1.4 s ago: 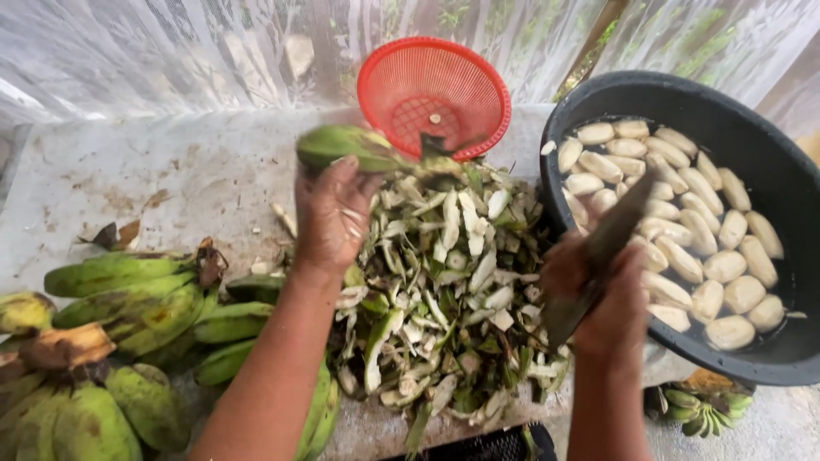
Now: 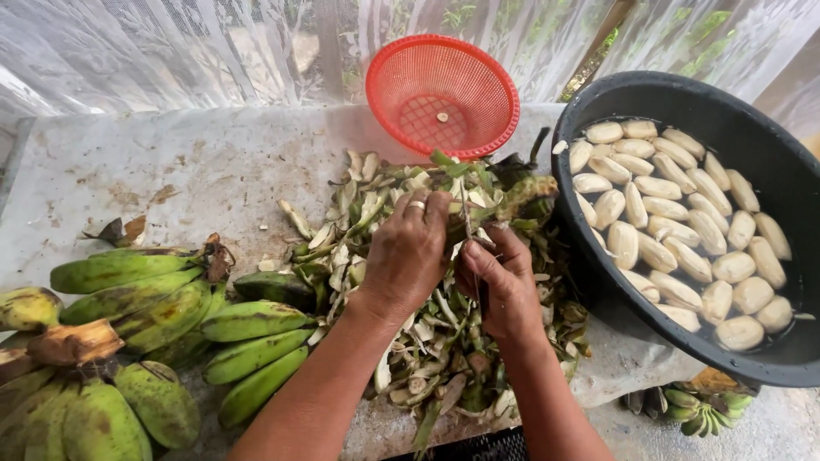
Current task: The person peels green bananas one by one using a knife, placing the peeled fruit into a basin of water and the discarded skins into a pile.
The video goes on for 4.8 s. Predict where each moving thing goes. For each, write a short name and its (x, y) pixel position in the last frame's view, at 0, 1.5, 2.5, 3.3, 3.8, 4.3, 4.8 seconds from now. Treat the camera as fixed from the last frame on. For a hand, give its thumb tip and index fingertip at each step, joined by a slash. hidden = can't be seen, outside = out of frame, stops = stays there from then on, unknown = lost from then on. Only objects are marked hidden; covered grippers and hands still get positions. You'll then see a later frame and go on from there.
green banana: (459, 218) (401, 182) (424, 188) (362, 176) (387, 177) (423, 198) (440, 184)
kitchen knife: (474, 254) (484, 277) (473, 246) (469, 257) (436, 246) (510, 245) (469, 243)
left hand: (433, 224)/(438, 196) (389, 172)/(398, 159) (420, 186)/(427, 178) (343, 158)/(373, 149) (396, 169)/(394, 156) (424, 197)/(430, 172) (442, 217)/(437, 156)
right hand: (471, 250)/(466, 232) (492, 243)/(460, 208) (485, 210)/(478, 207) (456, 267)/(478, 227) (424, 258)/(432, 226) (507, 252)/(501, 209) (463, 239)/(465, 177)

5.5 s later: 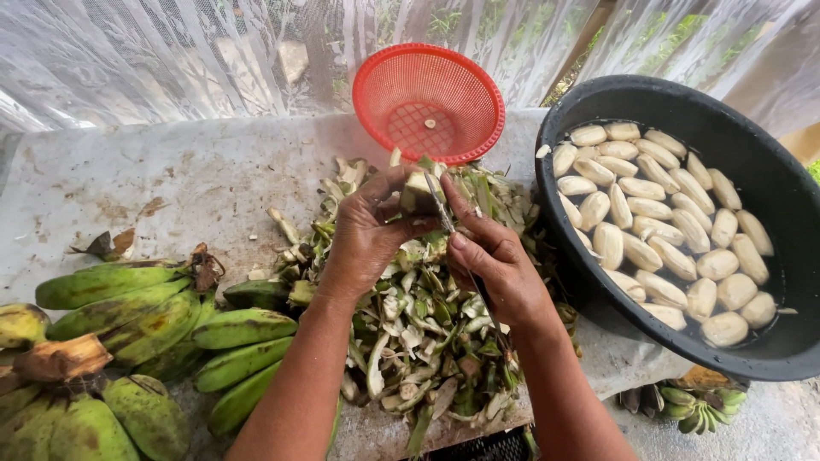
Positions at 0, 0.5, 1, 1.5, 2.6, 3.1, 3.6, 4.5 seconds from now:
green banana: (419, 192) (421, 201) (425, 213) (415, 198) (424, 217) (414, 195) stops
kitchen knife: (464, 256) (466, 257) (486, 265) (470, 268) (482, 267) (453, 269) (454, 262) (444, 257)
left hand: (431, 219)/(425, 173) (437, 213)/(431, 191) (434, 237)/(427, 198) (418, 219)/(408, 184) (420, 231)/(419, 189) (400, 200)/(403, 174) (409, 204)/(409, 169) (402, 195)/(412, 172)
right hand: (454, 241)/(444, 186) (461, 224)/(445, 192) (494, 234)/(460, 220) (466, 253)/(447, 202) (489, 238)/(463, 225) (447, 260)/(442, 207) (454, 238)/(445, 216) (434, 249)/(438, 197)

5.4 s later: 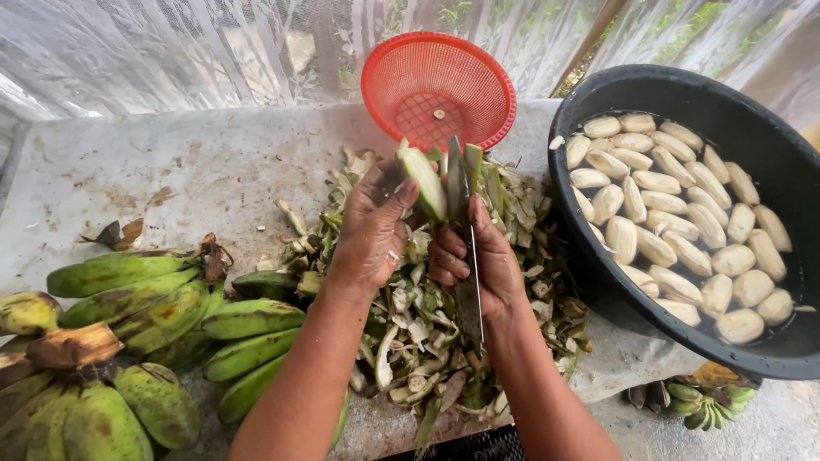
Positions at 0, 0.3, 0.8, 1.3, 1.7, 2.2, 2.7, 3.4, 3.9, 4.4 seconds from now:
green banana: (422, 183) (392, 166) (437, 186) (438, 187) (441, 193) (431, 186) (431, 177) (404, 169) (409, 172) (418, 177)
kitchen knife: (466, 243) (487, 262) (468, 250) (472, 248) (483, 236) (473, 253) (461, 253) (489, 252) (459, 249) (466, 246)
left hand: (409, 183)/(416, 160) (366, 162)/(384, 146) (434, 206)/(434, 155) (449, 213)/(441, 168) (460, 214)/(450, 172) (426, 196)/(426, 154) (447, 199)/(429, 149) (383, 170)/(396, 146) (389, 171)/(404, 148) (401, 181)/(415, 157)
right hand: (481, 201)/(447, 189) (494, 218)/(463, 197) (454, 233)/(464, 173) (467, 225)/(459, 182) (492, 195)/(474, 200) (468, 236)/(457, 189) (461, 214)/(448, 185) (505, 210)/(464, 190) (442, 249)/(468, 185) (455, 232)/(457, 193)

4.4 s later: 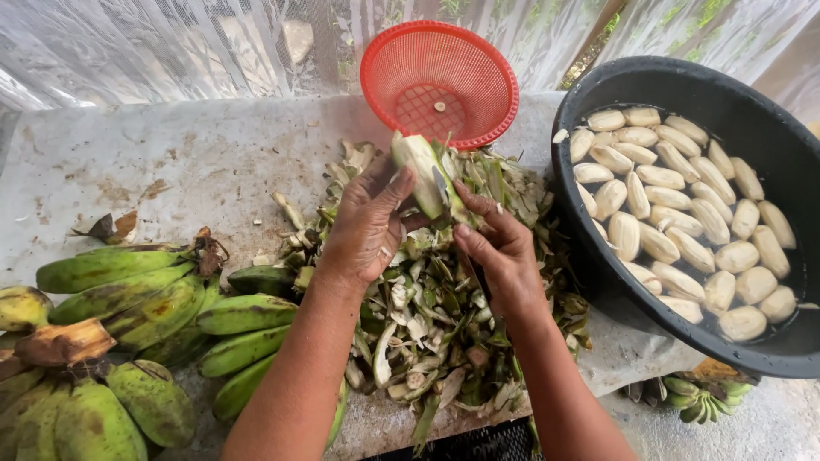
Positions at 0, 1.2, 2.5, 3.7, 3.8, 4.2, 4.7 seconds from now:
green banana: (420, 173) (425, 189) (429, 187) (419, 182) (421, 182) (427, 177) (428, 182)
kitchen knife: (469, 243) (468, 232) (480, 271) (453, 246) (459, 258) (462, 251) (466, 237)
left hand: (403, 176)/(417, 152) (410, 180)/(435, 170) (408, 173)/(423, 159) (409, 173)/(415, 150) (408, 172)/(415, 148) (417, 181)/(423, 150) (433, 191)/(428, 154)
right hand: (458, 229)/(459, 189) (458, 245)/(456, 189) (467, 232)/(459, 191) (441, 236)/(445, 196) (457, 234)/(445, 200) (445, 235)/(458, 170) (456, 216)/(449, 174)

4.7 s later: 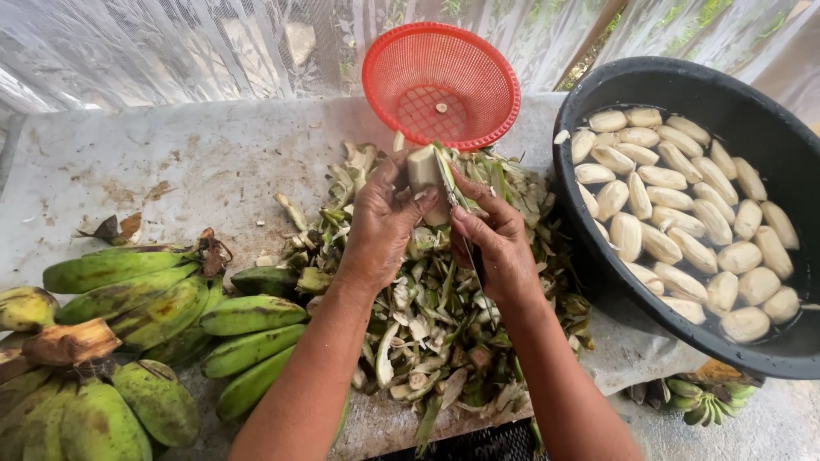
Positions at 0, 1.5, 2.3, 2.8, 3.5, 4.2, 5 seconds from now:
green banana: (428, 182) (439, 186) (428, 178) (427, 174) (409, 168) stops
kitchen knife: (466, 237) (480, 231) (478, 247) (463, 245) (480, 252) (449, 238) (455, 240)
left hand: (434, 191)/(428, 154) (450, 205)/(447, 161) (420, 185)/(418, 147) (437, 193)/(427, 153) (383, 167)/(390, 138) (393, 166)/(401, 148) (387, 161)/(408, 144)
right hand: (456, 215)/(449, 174) (486, 183)/(464, 203) (480, 224)/(455, 182) (476, 211)/(452, 184) (495, 208)/(453, 190) (427, 250)/(448, 177) (436, 251)/(449, 186)

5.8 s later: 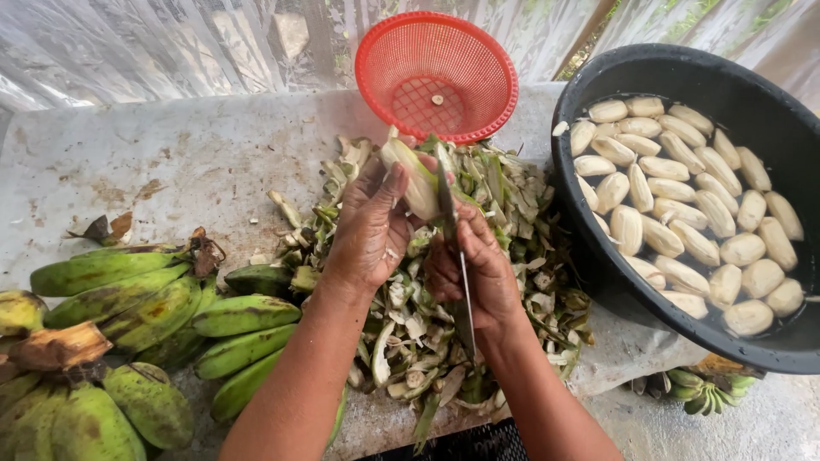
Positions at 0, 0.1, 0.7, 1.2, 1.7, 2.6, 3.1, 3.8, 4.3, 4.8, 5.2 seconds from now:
green banana: (413, 178) (415, 180) (428, 187) (432, 189) (399, 167) (445, 194) (450, 203) (401, 166) (409, 178) (411, 184) (417, 177)
kitchen knife: (456, 250) (464, 262) (471, 249) (467, 258) (507, 253) (471, 237) (489, 240) (507, 258) (454, 239) (473, 250) (462, 245)
left hand: (397, 169)/(417, 149) (397, 169)/(416, 143) (417, 185)/(429, 146) (430, 192)/(434, 151) (368, 161)/(391, 133) (457, 215)/(452, 175) (464, 229)/(458, 189) (385, 162)/(388, 134) (394, 173)/(394, 156) (397, 171)/(398, 160) (404, 176)/(406, 152)
right hand: (468, 229)/(450, 211) (478, 231)/(453, 217) (458, 234)/(457, 194) (486, 214)/(456, 224) (529, 219)/(493, 187) (470, 211)/(459, 172) (495, 205)/(468, 184) (527, 222)/(484, 199) (428, 254)/(441, 183) (459, 233)/(455, 185) (446, 252)/(445, 196)

